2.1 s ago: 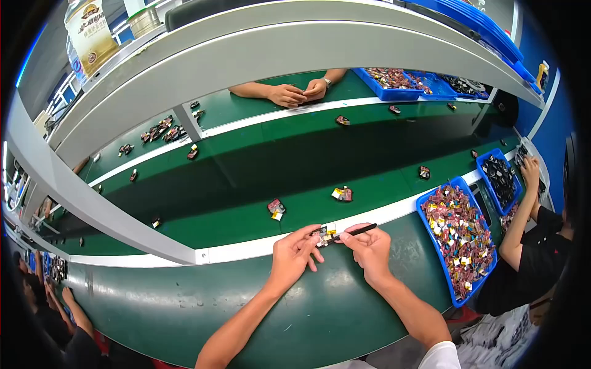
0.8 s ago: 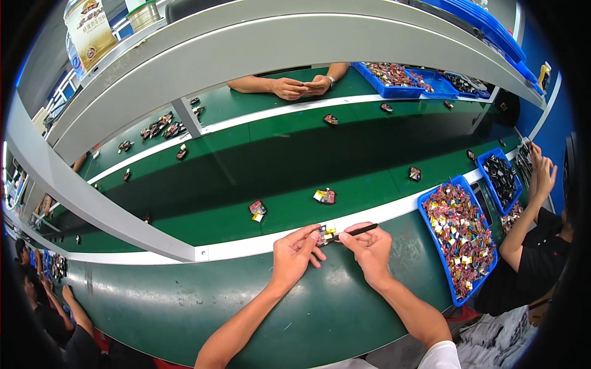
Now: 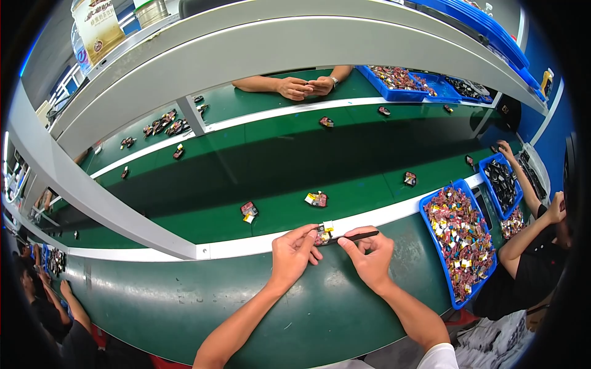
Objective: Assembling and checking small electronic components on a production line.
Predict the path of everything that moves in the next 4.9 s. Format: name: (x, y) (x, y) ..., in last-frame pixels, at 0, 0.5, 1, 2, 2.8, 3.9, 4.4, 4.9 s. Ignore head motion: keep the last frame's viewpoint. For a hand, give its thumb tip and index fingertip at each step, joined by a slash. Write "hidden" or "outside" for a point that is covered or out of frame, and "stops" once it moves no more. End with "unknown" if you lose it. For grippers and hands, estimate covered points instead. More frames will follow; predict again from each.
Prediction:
black tweezers: (356, 237) (362, 233) (370, 229) (395, 215) (405, 220) (413, 223) (418, 227) (421, 212)
small electronic module with battery: (323, 235) (338, 235) (358, 225) (414, 197) (427, 198) hidden (454, 191) (445, 170)
left hand: (314, 233)/(318, 226) (320, 233)/(323, 226) (329, 230)/(332, 222) (361, 220)/(361, 213) (369, 219)/(371, 215) unknown
right hand: (342, 239)/(348, 236) (348, 236)/(353, 232) (356, 232)/(361, 229) (386, 218)/(388, 216) (393, 223)/(397, 219) (402, 226)/(406, 221) (406, 228)/(410, 226) (416, 213)/(419, 209)

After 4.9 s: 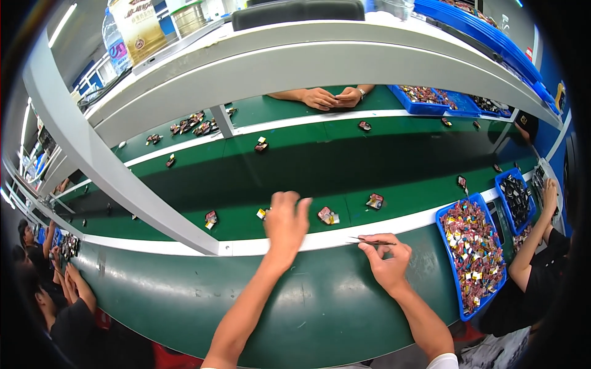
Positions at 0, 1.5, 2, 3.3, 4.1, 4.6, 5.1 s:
black tweezers: (369, 242) (378, 243) (378, 244) (388, 239) (390, 245) (393, 243) (391, 250)
small electronic module with battery: (264, 214) (347, 243) (351, 244) (365, 241) (368, 238) (372, 237) (374, 240)
left hand: (306, 202)/(296, 201) (341, 238)/(341, 238) (347, 239)/(346, 238) (354, 239)/(356, 238) (356, 235)/(360, 234) (359, 236)/(362, 232) (363, 239)/(365, 236)
right hand: (364, 243)/(368, 238) (366, 246)/(370, 242) (367, 247)/(371, 242) (374, 244)/(377, 238) (377, 247)/(382, 243) (380, 246)/(385, 241) (379, 251)/(383, 248)

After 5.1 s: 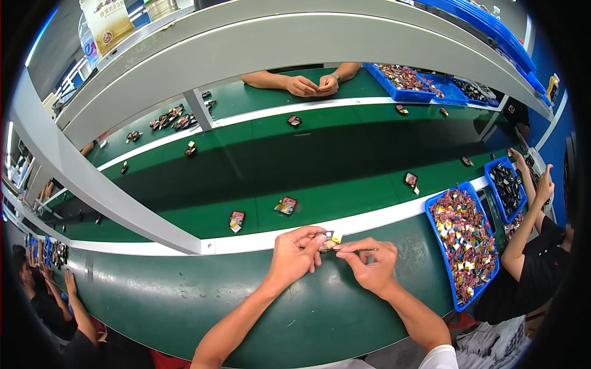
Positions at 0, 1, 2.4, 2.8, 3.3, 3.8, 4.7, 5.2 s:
black tweezers: (355, 250) (366, 231) (363, 234) (372, 235) (372, 234) (376, 232) stops
small electronic module with battery: (328, 242) (285, 200) stops
small electronic module with battery: (286, 206) hidden (319, 213) (346, 226) (351, 227) (350, 226) (363, 227) (365, 228)
left hand: (324, 237)/(327, 234) (299, 208)/(288, 203) (304, 210)/(304, 214) (331, 223)/(329, 223) (337, 225)/(336, 221) (335, 223)/(333, 220) (346, 229)/(347, 224) (347, 228)/(348, 224)
right hand: (342, 251)/(345, 248) (356, 233)/(360, 233) (355, 238)/(358, 232) (359, 238)/(364, 232) (361, 235)/(366, 230) (364, 236)/(369, 230) (366, 232)/(368, 228) (367, 232)/(369, 230)

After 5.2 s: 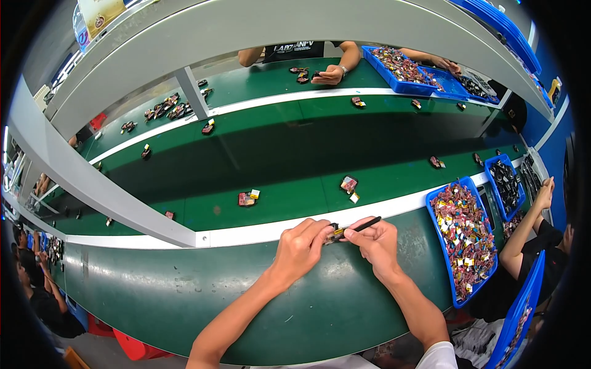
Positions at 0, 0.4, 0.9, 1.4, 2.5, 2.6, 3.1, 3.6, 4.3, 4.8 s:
black tweezers: (358, 229) (362, 228) (366, 230) (367, 233) (368, 237) (368, 237) (368, 247) (372, 242) (365, 255) (371, 241)
small electronic module with battery: (333, 233) (335, 232) (338, 228) (340, 228) (347, 231) (347, 231) (351, 229) (357, 229) (352, 229) (270, 183)
left hand: (326, 227)/(328, 223) (330, 228)/(330, 224) (329, 224)/(333, 223) (331, 224)/(333, 220) (333, 224)/(336, 223) (333, 224)/(336, 224) (338, 231)/(342, 221) (342, 230)/(346, 220) (336, 229)/(336, 223) (251, 175)/(244, 173)
right hand: (348, 232)/(351, 230) (350, 231)/(353, 228) (352, 232)/(357, 228) (353, 235)/(357, 232) (354, 238)/(360, 235) (354, 238)/(360, 236) (357, 243)/(360, 245) (359, 242)/(366, 240) (357, 251)/(357, 251) (361, 239)/(367, 238)

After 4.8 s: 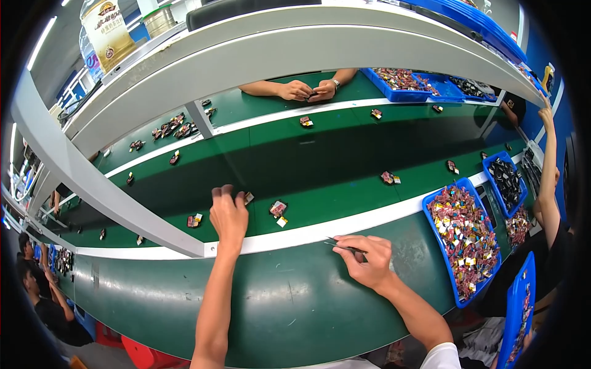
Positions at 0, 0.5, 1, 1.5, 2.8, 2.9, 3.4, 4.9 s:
black tweezers: (348, 248) (349, 247) (352, 241) (360, 236) (362, 233) (362, 233) (364, 232) (372, 237)
small electronic module with battery: (247, 198) (231, 202) (216, 205) stops
small electronic module with battery: (278, 210) (271, 211) (278, 215) (319, 240) (332, 244) (332, 244) (334, 245) (346, 233)
left hand: (239, 191)/(233, 190) (272, 209)/(272, 200) (276, 213)/(271, 211) (317, 231)/(315, 232) (328, 240)/(329, 238) (329, 240)/(328, 238) (328, 239)/(326, 238) (336, 230)/(340, 225)
right hand: (339, 246)/(343, 246) (339, 246)/(343, 245) (341, 246)/(345, 244) (348, 238)/(353, 235) (350, 239)/(353, 236) (351, 240)/(353, 237) (353, 239)/(355, 236) (358, 239)/(362, 236)

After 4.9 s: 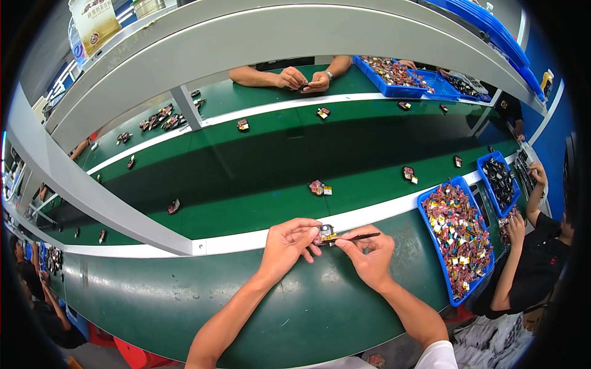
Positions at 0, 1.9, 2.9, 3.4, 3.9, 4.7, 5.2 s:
black tweezers: (355, 238) (347, 264) (351, 241) (354, 234) (357, 235) (362, 231) (366, 231)
small electronic module with battery: (324, 235) (330, 245) (230, 194) stops
small electronic module with battery: (319, 188) (319, 188) (279, 197) (312, 226) (326, 232) (332, 233) (335, 234)
left hand: (317, 230)/(321, 225) (324, 245)/(323, 239) (276, 190)/(270, 188) (304, 220)/(303, 217) (323, 228)/(319, 225) (328, 232)/(325, 224) (326, 229)/(328, 226)
right hand: (339, 240)/(345, 237) (336, 261)/(335, 262) (342, 243)/(346, 236) (344, 238)/(349, 231) (348, 237)/(354, 232) (351, 233)/(354, 231) (353, 235)/(357, 231)

